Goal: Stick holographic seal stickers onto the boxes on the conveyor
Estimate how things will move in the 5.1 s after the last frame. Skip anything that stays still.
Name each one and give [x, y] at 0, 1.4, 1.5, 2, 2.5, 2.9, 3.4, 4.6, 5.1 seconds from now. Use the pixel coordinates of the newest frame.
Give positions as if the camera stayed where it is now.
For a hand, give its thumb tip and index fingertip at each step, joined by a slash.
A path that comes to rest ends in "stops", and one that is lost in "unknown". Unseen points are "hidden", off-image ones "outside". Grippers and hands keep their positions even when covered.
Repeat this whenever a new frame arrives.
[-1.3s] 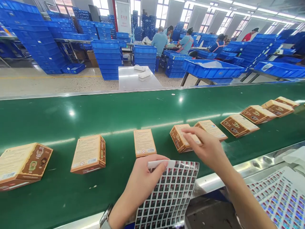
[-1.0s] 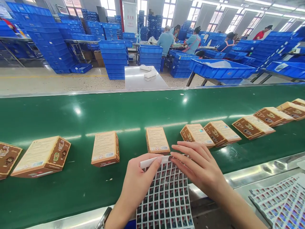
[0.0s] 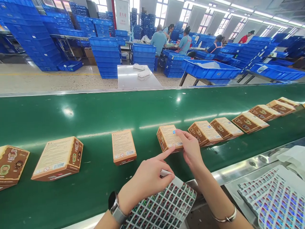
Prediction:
holographic sticker sheet: [161, 205] [167, 199] [165, 201] [164, 203] [155, 199] [144, 200] [170, 189] [195, 177] [183, 187]
small holographic sticker: hidden [179, 133] [172, 129] [173, 130] hidden hidden hidden hidden hidden
small holographic sticker: hidden hidden hidden hidden hidden [159, 156] [182, 133] hidden hidden
left hand: [170, 176]/[177, 183] [168, 163]/[172, 169] [170, 166]/[175, 172] [173, 167]/[178, 174] [158, 161]/[162, 166] [138, 158]/[140, 165] [166, 154]/[168, 160] [191, 146]/[194, 151] [178, 155]/[179, 150]
right hand: [176, 130]/[174, 132] [180, 133]/[179, 136] [175, 128]/[172, 130] [173, 128]/[172, 130] [176, 129]/[175, 127] [164, 157]/[158, 155] [182, 133]/[181, 133] [198, 117]/[197, 116] [186, 156]/[181, 145]

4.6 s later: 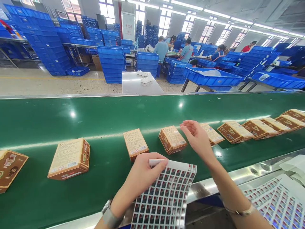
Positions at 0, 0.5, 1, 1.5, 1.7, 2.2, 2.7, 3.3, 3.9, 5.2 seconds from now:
holographic sticker sheet: [163, 196] [140, 209] [130, 216] [132, 211] [134, 212] [142, 213] [110, 226] [110, 225] [126, 219] outside
left hand: [165, 160]/[169, 165] [144, 170]/[146, 164] [137, 173]/[138, 179] [149, 170]/[147, 176] [150, 170]/[148, 176] [154, 168]/[154, 175] [131, 176]/[135, 177] [127, 174]/[130, 178] [145, 173]/[147, 179] [112, 190]/[115, 190]
right hand: [179, 127]/[181, 125] [153, 172]/[149, 158] [150, 175]/[142, 179] [153, 132]/[153, 133] [154, 132]/[155, 134] [165, 127]/[170, 123] [138, 176]/[134, 173] [139, 154]/[138, 155] [152, 136]/[159, 132] [117, 191]/[121, 197]

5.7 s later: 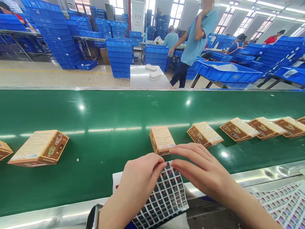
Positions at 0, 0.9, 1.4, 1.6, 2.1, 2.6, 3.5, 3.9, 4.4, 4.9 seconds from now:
holographic sticker sheet: [158, 196] [175, 192] [173, 185] [168, 193] [159, 194] [154, 199] [152, 196] [143, 201] [151, 194] [153, 197]
small holographic sticker: hidden hidden hidden hidden hidden [158, 137] [160, 133] [157, 129] [164, 128] [167, 130]
left hand: [162, 164]/[163, 169] [190, 161]/[188, 167] [179, 158]/[179, 160] [169, 166]/[167, 169] [160, 167]/[158, 178] [157, 173]/[157, 183] [147, 174]/[144, 182] [139, 176]/[138, 183] [152, 170]/[151, 175] [157, 170]/[154, 175]
right hand: [179, 165]/[173, 169] [190, 128]/[192, 128] [182, 157]/[177, 149] [175, 162]/[171, 153] [173, 167]/[171, 171] [163, 170]/[159, 140] [164, 163]/[161, 135] [161, 147]/[160, 130] [166, 127]/[164, 128] [167, 129]/[167, 131]

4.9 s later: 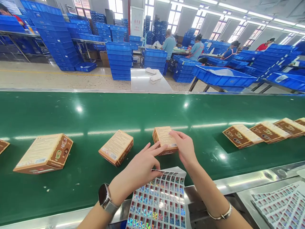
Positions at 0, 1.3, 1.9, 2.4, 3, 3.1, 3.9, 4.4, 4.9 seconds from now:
holographic sticker sheet: [158, 202] [164, 198] [165, 199] [194, 190] [184, 189] [182, 187] [167, 200] [172, 193] [163, 194]
small holographic sticker: hidden [169, 125] [165, 134] [187, 128] hidden hidden hidden hidden hidden
left hand: [161, 174]/[159, 179] [159, 174]/[157, 181] [165, 172]/[164, 177] [191, 167]/[190, 170] [174, 162]/[173, 170] [171, 163]/[171, 172] [164, 171]/[164, 175] [165, 168]/[164, 173] [153, 165]/[153, 172]
right hand: [170, 131]/[170, 133] [173, 132]/[170, 127] [166, 131]/[165, 134] [187, 125]/[189, 121] [187, 157]/[184, 158] [187, 157]/[186, 160] [162, 132]/[162, 135] [170, 128]/[169, 126] [162, 161]/[161, 164]

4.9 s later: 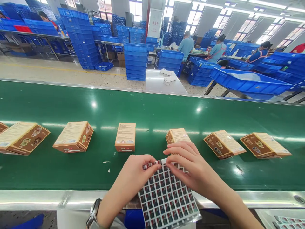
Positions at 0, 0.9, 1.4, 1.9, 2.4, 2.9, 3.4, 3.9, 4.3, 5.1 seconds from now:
holographic sticker sheet: [167, 196] [148, 202] [152, 200] [147, 196] [133, 197] [131, 200] [141, 201] [157, 199] [151, 203] [139, 201]
small holographic sticker: [164, 162] [149, 132] [153, 131] hidden hidden hidden hidden hidden hidden hidden
small holographic sticker: hidden hidden hidden hidden [139, 132] [135, 129] [141, 133] [155, 134] hidden hidden
left hand: [160, 165]/[159, 172] [146, 171]/[147, 177] [151, 170]/[151, 176] [141, 166]/[139, 174] [125, 166]/[124, 174] [127, 169]/[126, 177] [136, 171]/[135, 177] [148, 170]/[148, 177] [138, 170]/[139, 180] [129, 176]/[132, 183]
right hand: [170, 162]/[168, 165] [150, 130]/[149, 131] [156, 126]/[159, 122] [149, 163]/[143, 158] [142, 139]/[140, 135] [135, 128]/[136, 129] [140, 131]/[143, 133] [159, 129]/[159, 126] [144, 165]/[139, 163] [134, 130]/[136, 128]

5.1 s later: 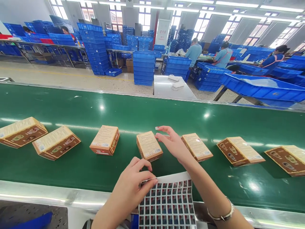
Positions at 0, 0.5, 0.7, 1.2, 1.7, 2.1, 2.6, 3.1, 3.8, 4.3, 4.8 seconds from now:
holographic sticker sheet: [167, 204] [167, 208] [175, 209] [189, 203] [181, 207] [169, 204] [173, 207] [197, 206] [194, 198] [163, 204] [177, 209]
small holographic sticker: [157, 128] [162, 138] [168, 139] hidden hidden hidden hidden hidden hidden hidden hidden
small holographic sticker: hidden hidden hidden hidden hidden [167, 140] [163, 133] [178, 136] hidden hidden hidden
small holographic sticker: hidden hidden hidden hidden hidden hidden hidden hidden [173, 166] [174, 141] [174, 140]
left hand: [154, 177]/[157, 185] [157, 179]/[159, 187] [164, 179]/[167, 187] [172, 173]/[176, 180] [163, 171]/[163, 181] [152, 172]/[153, 179] [159, 174]/[162, 181] [180, 176]/[184, 183] [174, 172]/[178, 172] [153, 171]/[154, 180] [170, 181]/[173, 189]
right hand: [157, 133]/[157, 130] [162, 136]/[162, 141] [167, 138]/[168, 141] [179, 158]/[174, 151] [174, 169]/[169, 170] [169, 144]/[168, 144] [162, 133]/[161, 135] [177, 134]/[179, 135] [179, 166]/[171, 162] [176, 149]/[174, 144] [175, 137]/[173, 142]

